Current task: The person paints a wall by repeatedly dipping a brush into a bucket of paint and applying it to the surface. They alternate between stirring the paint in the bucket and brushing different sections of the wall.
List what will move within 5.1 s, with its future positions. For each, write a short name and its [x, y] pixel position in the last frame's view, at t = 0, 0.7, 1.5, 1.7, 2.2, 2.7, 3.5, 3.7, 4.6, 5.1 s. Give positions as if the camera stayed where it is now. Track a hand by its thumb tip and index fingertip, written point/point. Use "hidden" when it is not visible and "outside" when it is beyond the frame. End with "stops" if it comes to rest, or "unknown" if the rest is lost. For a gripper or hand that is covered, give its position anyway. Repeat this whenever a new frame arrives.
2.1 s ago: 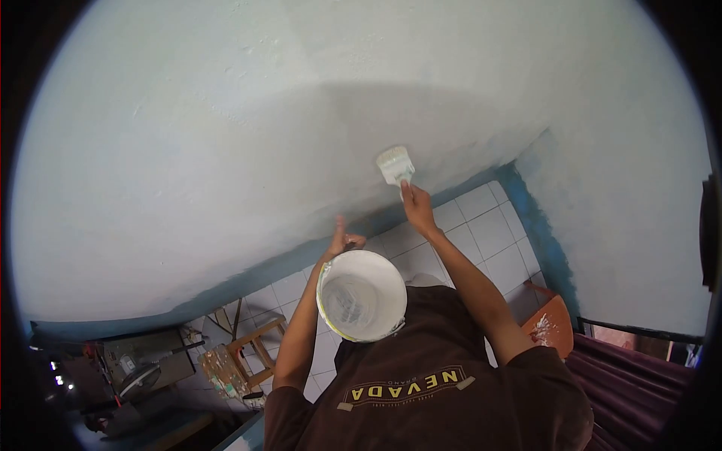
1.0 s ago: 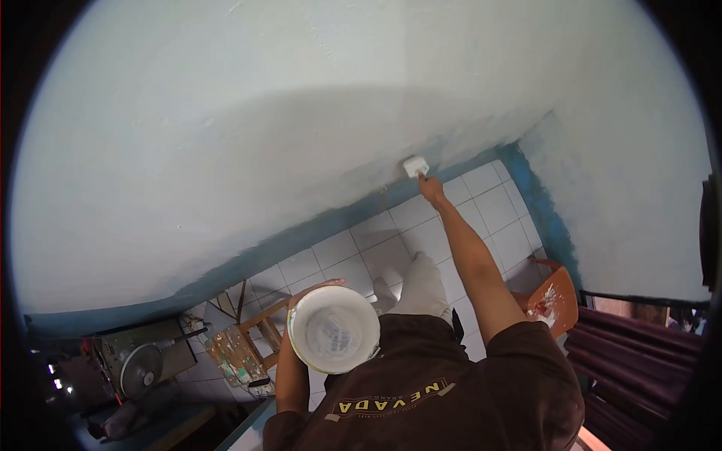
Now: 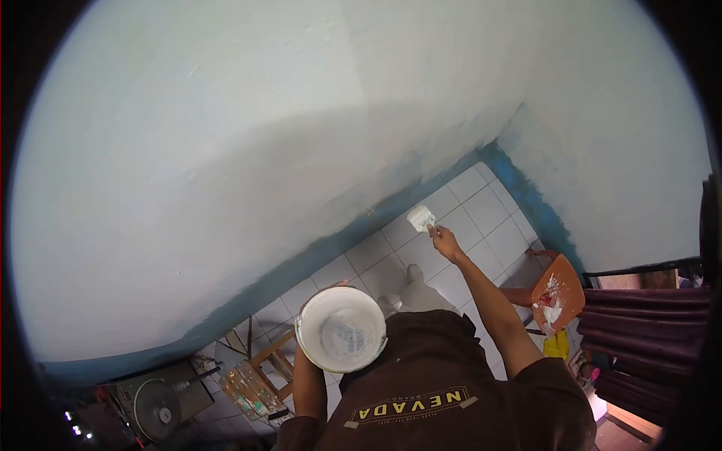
white paint bucket: [342, 329] [388, 300] [390, 285] [387, 285] [375, 289] [380, 292] [375, 295] [378, 293] [381, 299] [383, 303]
wide paintbrush: [424, 221] [404, 185] [400, 162] [391, 150] [393, 161] [404, 187] [407, 162] [404, 147] [385, 179] [372, 144]
left hand: [337, 293]/[346, 289] [384, 258]/[389, 255] [385, 244]/[390, 245] [383, 244]/[388, 243] [366, 251]/[373, 249] [377, 254]/[386, 249] [374, 256]/[382, 251] [373, 245]/[381, 241] [362, 242]/[369, 236] [364, 241]/[371, 235]
right hand: [427, 223]/[431, 237] [402, 184]/[405, 197] [402, 165]/[402, 181] [401, 158]/[398, 168] [397, 169]/[399, 185] [399, 187]/[401, 198] [409, 165]/[409, 182] [412, 155]/[410, 173] [388, 186]/[390, 192] [384, 154]/[381, 170]

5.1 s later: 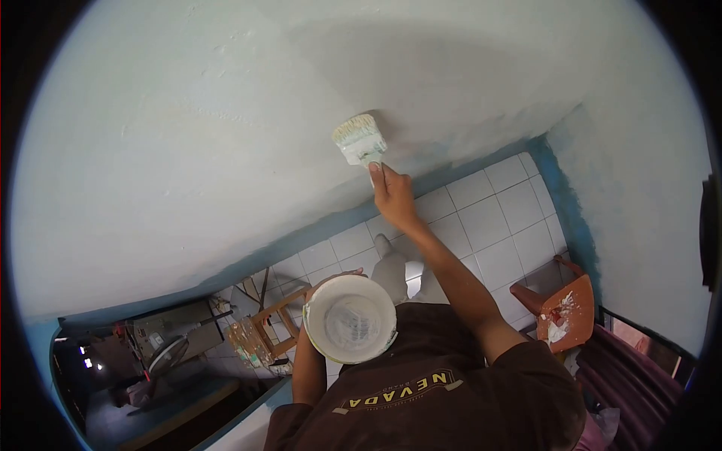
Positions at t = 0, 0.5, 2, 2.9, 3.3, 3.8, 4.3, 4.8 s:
white paint bucket: [351, 319] [338, 302] [317, 329] [327, 318] [316, 320] [310, 318] [308, 318] [308, 324]
wide paintbrush: [364, 149] [388, 195] [299, 335] [307, 327] [306, 306] [295, 119] [361, 168] [200, 119]
left hand: [346, 252]/[357, 245] [331, 267]/[344, 255] [326, 302]/[345, 301] [337, 292]/[352, 292] [316, 296]/[334, 288] [300, 297]/[321, 285] [294, 293]/[316, 280] [292, 303]/[319, 292]
right hand: [374, 164]/[374, 179] [395, 208]/[397, 217] [316, 346]/[307, 343] [326, 339]/[319, 331] [314, 320]/[328, 319] [303, 116]/[319, 137] [363, 176]/[370, 192] [215, 149]/[240, 157]

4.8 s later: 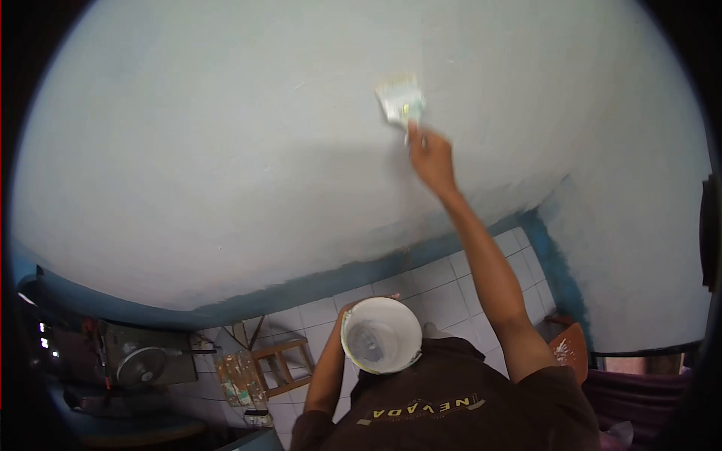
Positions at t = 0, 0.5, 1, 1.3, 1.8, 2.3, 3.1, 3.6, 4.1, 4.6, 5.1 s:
wide paintbrush: [404, 108] [394, 159] [413, 223] [395, 125] [417, 203] [413, 201] [410, 196] [396, 111] [390, 217] [369, 150] [353, 181]
left hand: [376, 307]/[393, 305] [379, 307]/[391, 305] [380, 307]/[390, 304] [382, 305]/[394, 300] [372, 306]/[392, 300] [370, 307]/[389, 302] [373, 305]/[391, 300] [374, 305]/[392, 299] [374, 301]/[389, 295] [355, 281]/[370, 278] [355, 294]/[372, 304]
right hand: [412, 133]/[413, 150] [395, 172]/[397, 191] [411, 219]/[409, 229] [399, 151]/[402, 174] [416, 205]/[414, 219] [413, 207]/[415, 221] [411, 202]/[412, 210] [397, 135]/[396, 160] [394, 226]/[401, 239] [372, 173]/[376, 193] [357, 181]/[354, 191]

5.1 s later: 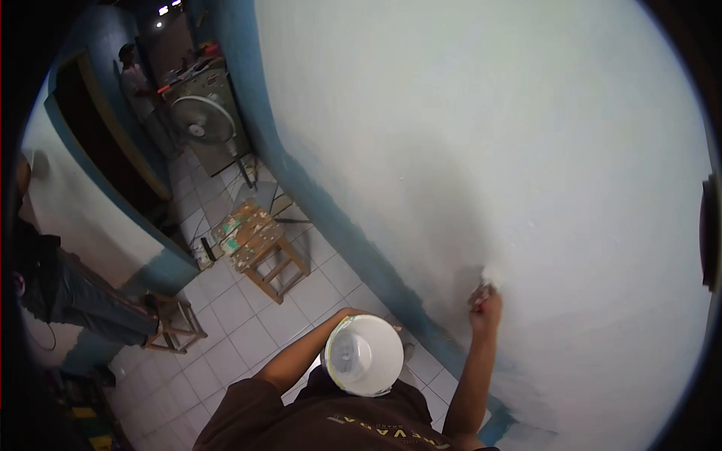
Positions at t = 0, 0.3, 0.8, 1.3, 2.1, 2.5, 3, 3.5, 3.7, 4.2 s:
white paint bucket: [363, 355] [370, 360] [373, 359] [361, 355] [322, 286] [274, 232] [275, 211] [274, 190] [274, 189] [281, 216]
wide paintbrush: [489, 283] [507, 252] [496, 243] [443, 284] [415, 195] [379, 172] [272, 202] [280, 205] [283, 211] [279, 237]
left hand: [395, 328]/[391, 344] [406, 336]/[393, 354] [408, 336]/[401, 350] [390, 329]/[389, 342] [337, 272]/[344, 280] [291, 209]/[300, 215] [295, 183]/[303, 189] [297, 168]/[306, 177] [295, 173]/[303, 184] [309, 196]/[316, 210]
right hand: [489, 286]/[480, 288] [497, 267]/[482, 275] [493, 248]/[479, 254] [447, 271]/[438, 278] [416, 196]/[406, 205] [373, 179]/[364, 192] [291, 203]/[284, 200] [289, 215]/[288, 214] [293, 217]/[294, 217] [290, 248]/[291, 247]

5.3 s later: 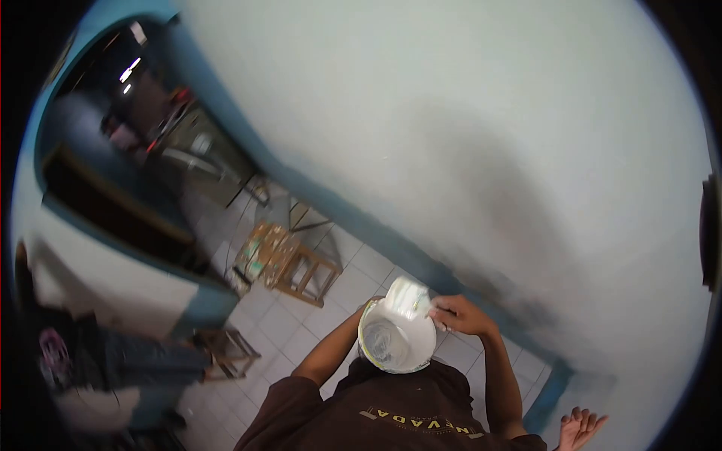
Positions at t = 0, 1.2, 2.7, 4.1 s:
white paint bucket: [397, 335] [299, 274] [217, 83] [137, 6]
wide paintbrush: [414, 302] [299, 262] [227, 77] outside
left hand: [414, 283]/[425, 297] [319, 221]/[321, 254] [207, 87]/[215, 86] outside
right hand: [432, 312]/[435, 320] [309, 258]/[321, 259] [239, 57]/[251, 56] outside

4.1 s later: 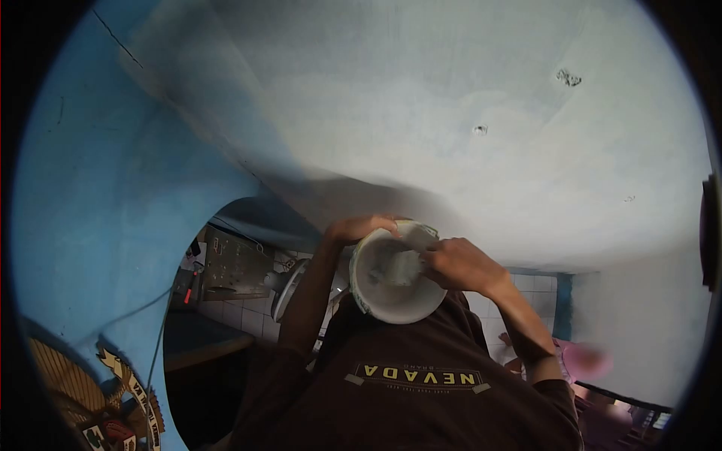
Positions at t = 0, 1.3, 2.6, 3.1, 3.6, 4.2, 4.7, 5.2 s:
white paint bucket: [398, 273] [386, 240] [385, 236] [384, 237] [380, 251] [385, 273] [403, 259] [358, 208]
wide paintbrush: [410, 266] outside [534, 118] [518, 59] [375, 250] [388, 270] [409, 262] [373, 217]
left hand: [400, 225]/[406, 231] [352, 237]/[358, 230] [354, 240]/[359, 222] [347, 230]/[354, 220] [344, 232]/[349, 224] [350, 262]/[351, 253] [385, 228]/[373, 209] [387, 225]/[365, 208]
right hand: [429, 271]/[429, 260] [646, 63]/[638, 45] [560, 154]/[555, 153] [527, 106]/[523, 91] [404, 252]/[394, 254] [398, 232]/[388, 213] [425, 245]/[411, 236] [388, 208]/[388, 181]

